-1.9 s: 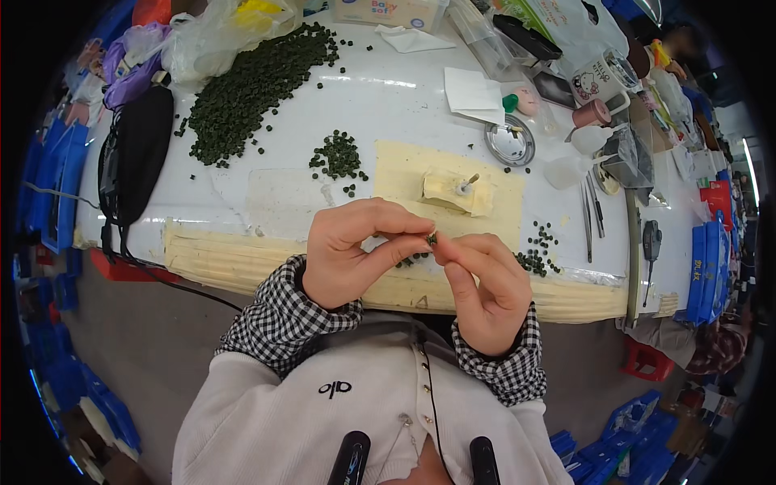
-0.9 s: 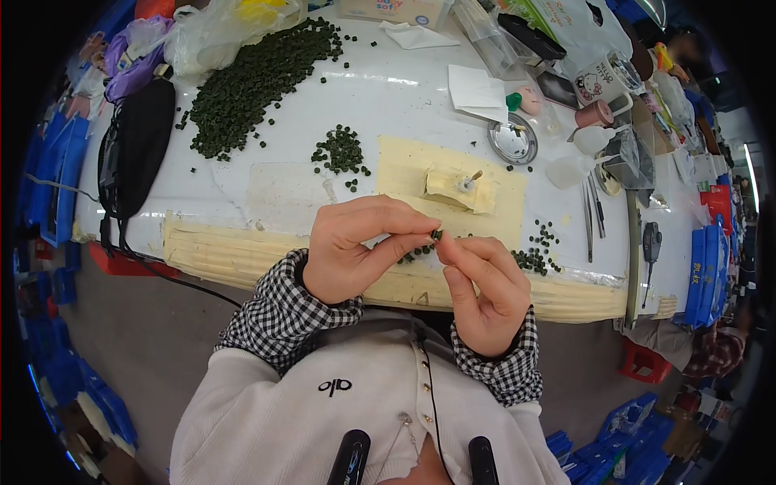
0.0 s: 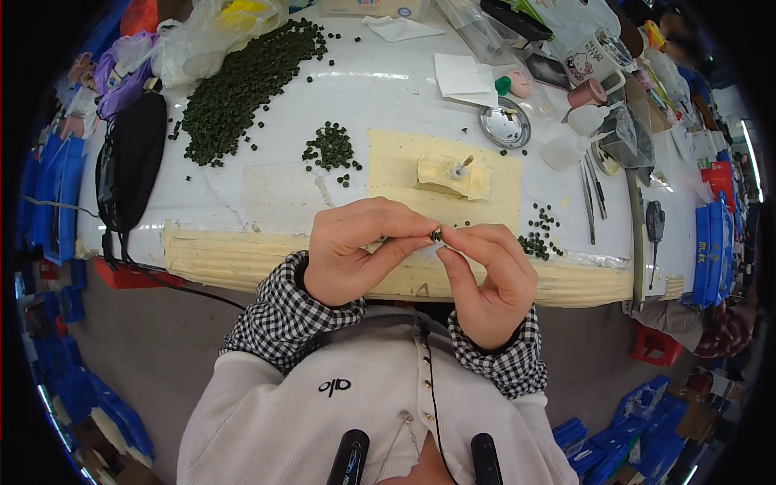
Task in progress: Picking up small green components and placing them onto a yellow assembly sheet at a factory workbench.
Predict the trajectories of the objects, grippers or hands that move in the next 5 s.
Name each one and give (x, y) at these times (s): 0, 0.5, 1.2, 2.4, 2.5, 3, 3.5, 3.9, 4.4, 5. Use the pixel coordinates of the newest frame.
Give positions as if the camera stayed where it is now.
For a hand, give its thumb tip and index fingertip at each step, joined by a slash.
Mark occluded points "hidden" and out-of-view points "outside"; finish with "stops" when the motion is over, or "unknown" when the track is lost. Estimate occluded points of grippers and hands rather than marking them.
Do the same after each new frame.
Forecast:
small green component: hidden hidden hidden (361, 212) (380, 221) hidden hidden hidden hidden hidden
small green component: hidden hidden hidden hidden hidden hidden hidden hidden (340, 183) (392, 228)
left hand: (416, 238)/(429, 223) (417, 247)/(426, 228) (320, 199)/(322, 190) (354, 223)/(356, 208) (371, 229)/(378, 211) (390, 238)/(400, 224) (332, 187)/(334, 173) (336, 182)/(336, 172) (335, 188)/(332, 180) (380, 233)/(383, 219)
right hand: (440, 252)/(448, 229) (445, 246)/(451, 232) (490, 249)/(496, 244) (500, 246)/(505, 235) (490, 252)/(491, 240) (479, 244)/(481, 227) (469, 254)/(471, 238) (470, 252)/(471, 234) (467, 258)/(463, 242) (466, 261)/(456, 248)

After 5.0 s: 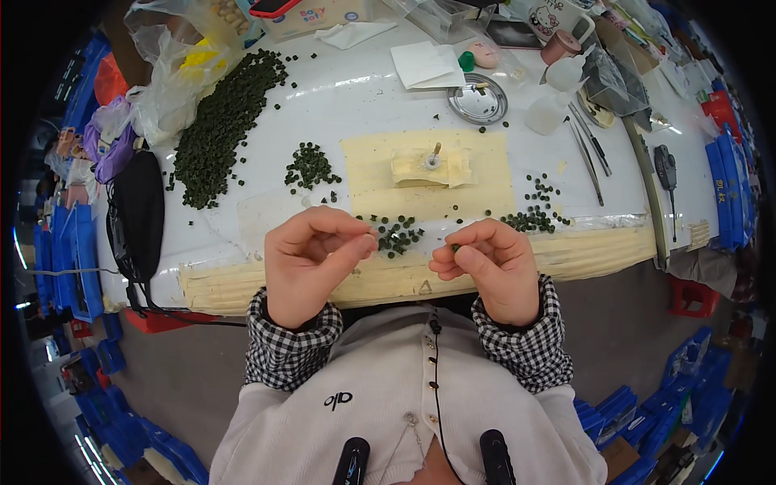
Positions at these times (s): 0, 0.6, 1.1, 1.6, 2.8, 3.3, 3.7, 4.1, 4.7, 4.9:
small green component: (373, 234) (411, 231) (420, 241) (420, 243) (423, 240) (427, 240) (428, 245) (387, 198) (336, 157) (343, 156)
small green round cap: (456, 247) (432, 241) (426, 240) (423, 242) (439, 240) (434, 242) (431, 246) hidden hidden hidden
left hand: (363, 242)/(362, 228) (404, 244)/(410, 217) (410, 256)/(411, 236) (413, 259)/(413, 242) (412, 247)/(417, 228) (414, 244)/(420, 237) (414, 246)/(418, 238) (372, 210)/(377, 196) (332, 169)/(334, 153) (338, 169)/(340, 150)
right hand: (458, 252)/(445, 240) (437, 250)/(436, 230) (438, 247)/(439, 231) (439, 248)/(436, 232) (441, 251)/(438, 231) (438, 253)/(434, 233) (438, 255)/(431, 236) (417, 231)/(390, 189) (364, 185)/(336, 145) (368, 186)/(344, 142)

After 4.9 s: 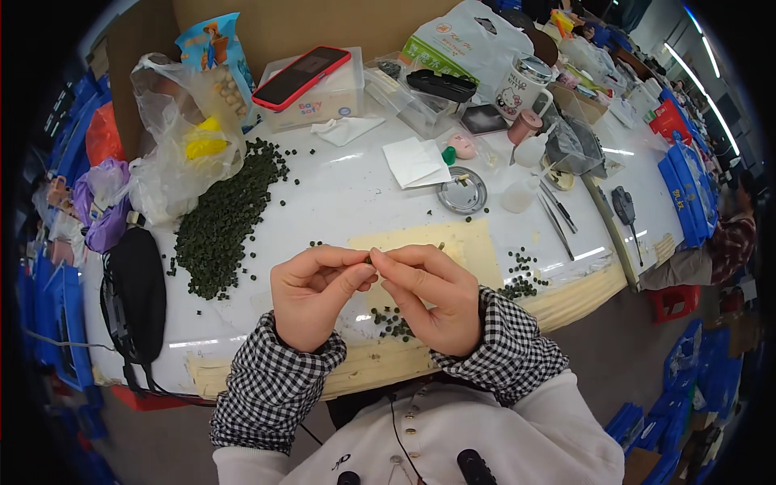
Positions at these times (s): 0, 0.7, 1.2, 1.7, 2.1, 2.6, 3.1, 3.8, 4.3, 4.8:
small green component: (369, 259) (380, 259) (382, 261) (383, 261) (390, 259) (392, 258) (396, 261) (401, 267) (403, 276) (404, 276)
small green round cap: hidden (381, 259) (383, 261) (384, 260) (391, 258) (394, 257) (397, 261) (402, 267) (404, 276) (405, 276)
thin glue applicator pin: (439, 247) (439, 247) (439, 247) (439, 247) (439, 247) (439, 247) (443, 246) (456, 258) (423, 269) (420, 272)
left hand: (362, 270)/(362, 253) (369, 276)/(373, 253) (369, 273)/(377, 257) (370, 273)/(376, 256) (376, 272)/(383, 255) (381, 272)/(385, 255) (382, 275)/(387, 258) (387, 280)/(394, 264) (388, 287)/(394, 273) (389, 287)/(395, 273)
right hand: (391, 284)/(375, 250) (401, 284)/(388, 257) (399, 284)/(386, 259) (402, 284)/(387, 256) (408, 282)/(393, 257) (442, 263)/(437, 239) (446, 252)/(447, 238) (466, 256)/(471, 242) (433, 258)/(430, 252) (423, 264)/(424, 255)

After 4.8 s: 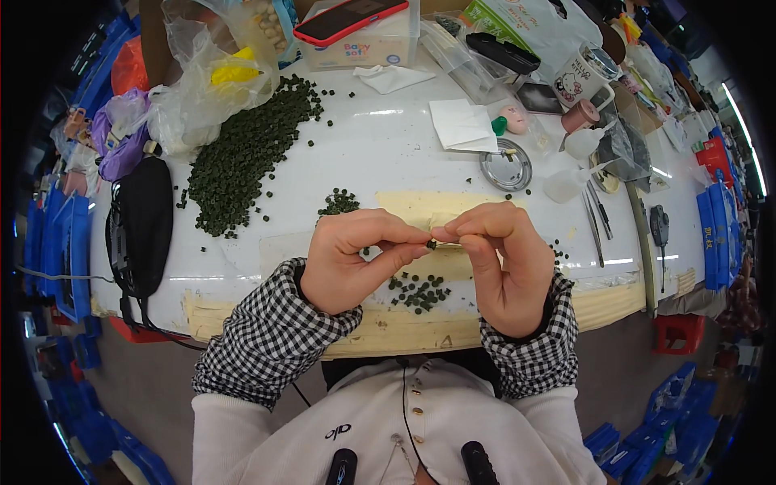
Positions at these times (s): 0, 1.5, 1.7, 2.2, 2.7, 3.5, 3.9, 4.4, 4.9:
thin glue applicator pin: (452, 244) (479, 218) stops
left hand: (413, 253)/(423, 239) (408, 252)/(422, 237) (408, 258)/(420, 246) (363, 211)/(371, 202) (412, 191)/(409, 181) (408, 180)/(404, 170) (405, 188)/(401, 177) (297, 204)/(307, 187) (312, 274)/(316, 266)
right hand: (457, 236)/(461, 226) (441, 277)/(437, 244) (445, 286)/(442, 255) (430, 275)/(434, 261) (415, 210)/(407, 209) (415, 194)/(402, 195) (414, 208)/(400, 208) (389, 289)/(368, 282) (399, 339)/(382, 309)

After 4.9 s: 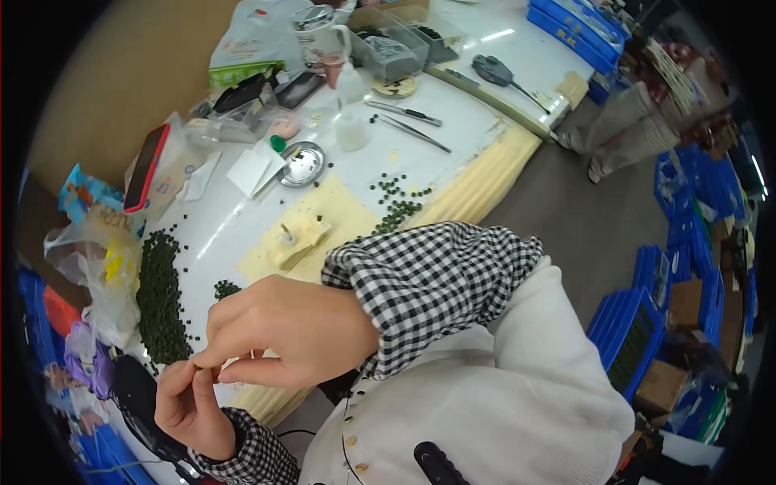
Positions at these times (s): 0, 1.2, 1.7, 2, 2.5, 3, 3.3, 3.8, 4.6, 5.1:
small green component: hidden hidden hidden hidden hidden (253, 316) (250, 303) (244, 272) (239, 288) (242, 289)
left hand: (200, 369)/(192, 363) (222, 308)/(214, 296) (223, 310)/(215, 298) (228, 308)/(222, 300) (257, 320)/(255, 312) (250, 326)/(244, 319) (226, 313)/(227, 302) (230, 282)/(242, 261) (242, 303)/(229, 285) (246, 304)/(234, 287)
right hand: (238, 381)/(212, 368) (258, 322)/(208, 290) (263, 321)/(215, 300) (252, 273)/(212, 242) (336, 258)/(312, 234) (371, 242)/(364, 234) (366, 249)/(365, 243) (334, 251)/(327, 241) (249, 286)/(230, 278) (253, 287)/(233, 280)

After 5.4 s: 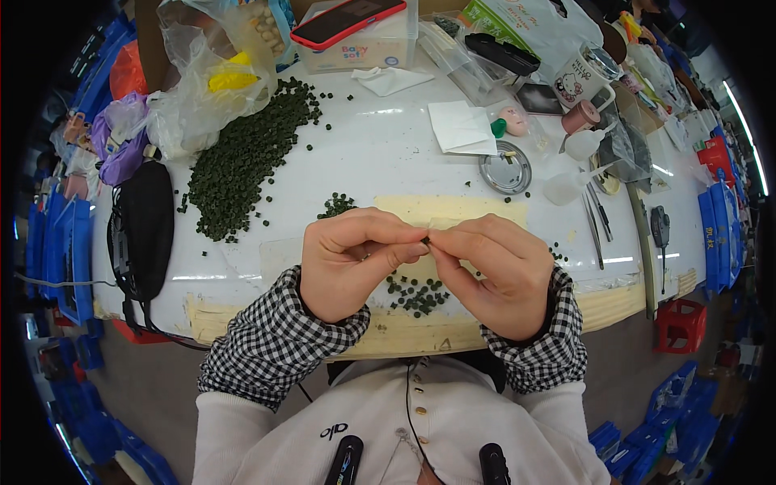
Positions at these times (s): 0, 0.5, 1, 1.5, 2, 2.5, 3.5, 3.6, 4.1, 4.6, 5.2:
small green component: (424, 240) (419, 237) (423, 243) (429, 239) (414, 224) (417, 226) (418, 224) (418, 224) (419, 226) (419, 228) (432, 239)
small green round cap: (428, 240) (450, 239) (440, 239) (433, 236) (416, 224) (419, 226) (421, 223) (421, 224) (420, 226) (421, 228) (435, 239)
left hand: (412, 254)/(421, 233) (403, 250)/(410, 226) (410, 253)/(418, 236) (410, 254)/(418, 235) (398, 241)/(406, 219) (403, 243)/(412, 220) (401, 239)/(412, 219) (401, 239)/(412, 218) (402, 240)/(413, 223) (406, 239)/(416, 224) (418, 252)/(427, 233)
right hand: (442, 252)/(441, 235) (454, 252)/(449, 228) (450, 244)/(430, 229) (439, 243)/(424, 227) (434, 252)/(425, 218) (432, 256)/(421, 222) (434, 254)/(423, 222) (433, 253)/(422, 221) (432, 256)/(420, 222) (443, 253)/(437, 215) (479, 228)/(482, 221)

